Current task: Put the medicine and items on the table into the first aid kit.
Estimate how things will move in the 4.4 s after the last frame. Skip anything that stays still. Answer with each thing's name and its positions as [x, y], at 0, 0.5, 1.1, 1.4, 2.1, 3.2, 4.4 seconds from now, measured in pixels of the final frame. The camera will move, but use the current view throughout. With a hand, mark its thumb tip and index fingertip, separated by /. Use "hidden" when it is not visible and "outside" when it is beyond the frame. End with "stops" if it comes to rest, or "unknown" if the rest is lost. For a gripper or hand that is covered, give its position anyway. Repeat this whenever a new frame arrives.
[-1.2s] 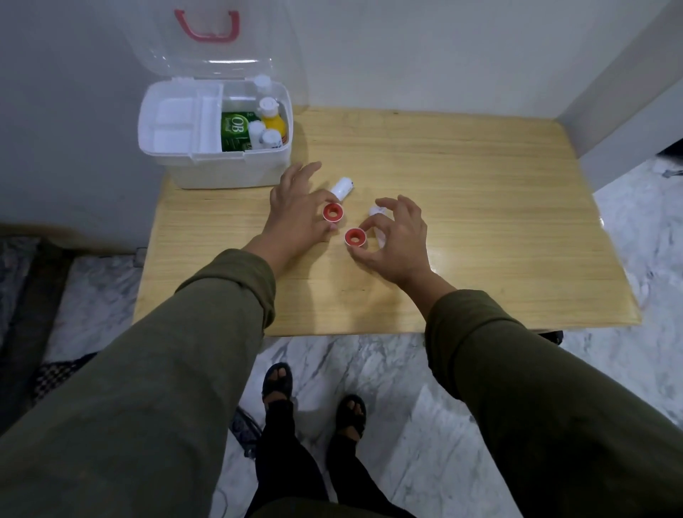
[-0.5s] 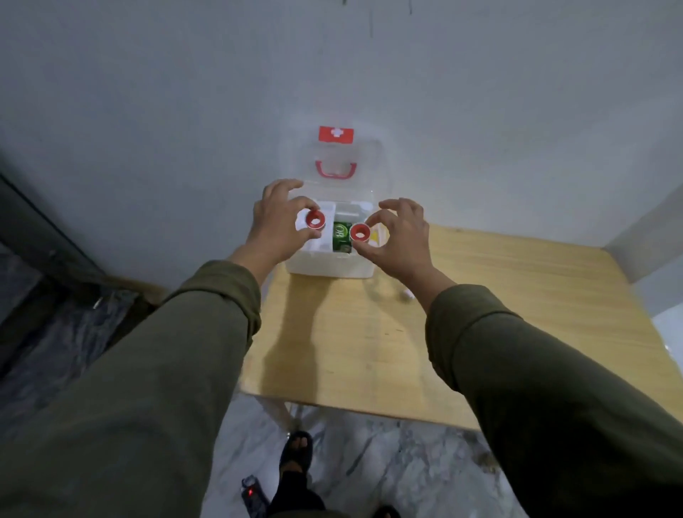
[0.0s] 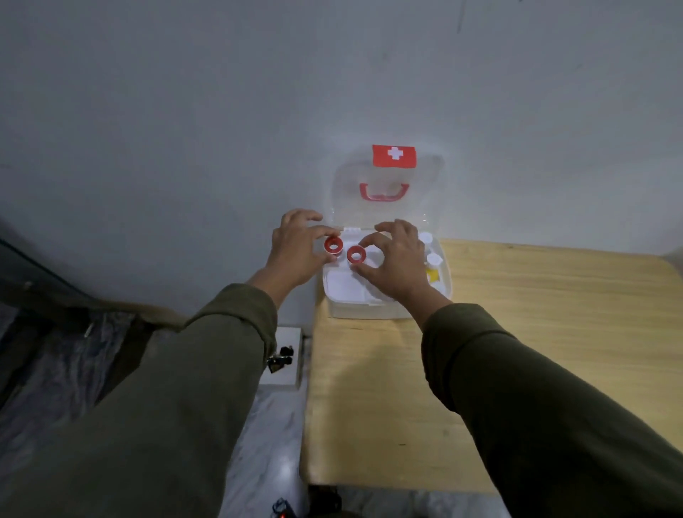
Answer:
short white bandage roll: [473, 325] [473, 325] [473, 325] [473, 325] [473, 325] [480, 314] [338, 279]
long white bandage roll: [531, 378] [531, 378] [531, 378] [531, 378] [531, 378] [551, 340] [376, 267]
left hand: [336, 253]/[334, 230] [338, 252]/[336, 229] [348, 244]/[340, 223] [419, 251]/[412, 226] [502, 357]/[494, 303] [494, 341]/[487, 294] [351, 300]/[339, 261]
right hand: [353, 261]/[362, 245] [347, 262]/[355, 248] [385, 244]/[392, 219] [476, 281]/[481, 251] [532, 388]/[530, 344] [540, 348]/[535, 298] [364, 274]/[376, 236]

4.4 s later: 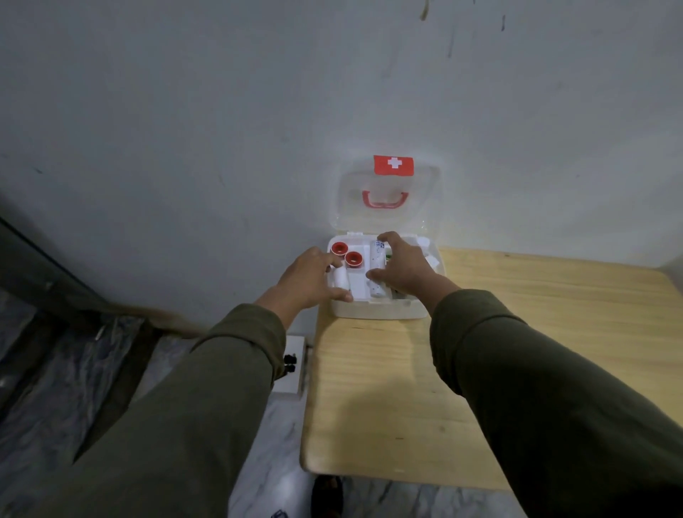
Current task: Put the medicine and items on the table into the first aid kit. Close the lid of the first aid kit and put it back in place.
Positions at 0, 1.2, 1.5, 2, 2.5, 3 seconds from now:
clear first aid kit lid with red handle: [386, 197] [384, 196] [386, 210] [389, 261] [384, 261] [383, 239]
left hand: [352, 297]/[342, 262] [356, 164]/[352, 161] [362, 192]/[356, 192] [368, 269]/[360, 262] [384, 302]/[365, 248] [377, 273]/[364, 221]
right hand: [365, 273]/[377, 239] [390, 176]/[415, 157] [394, 210]/[420, 184] [391, 305]/[412, 273] [397, 308]/[407, 261] [384, 272]/[398, 231]

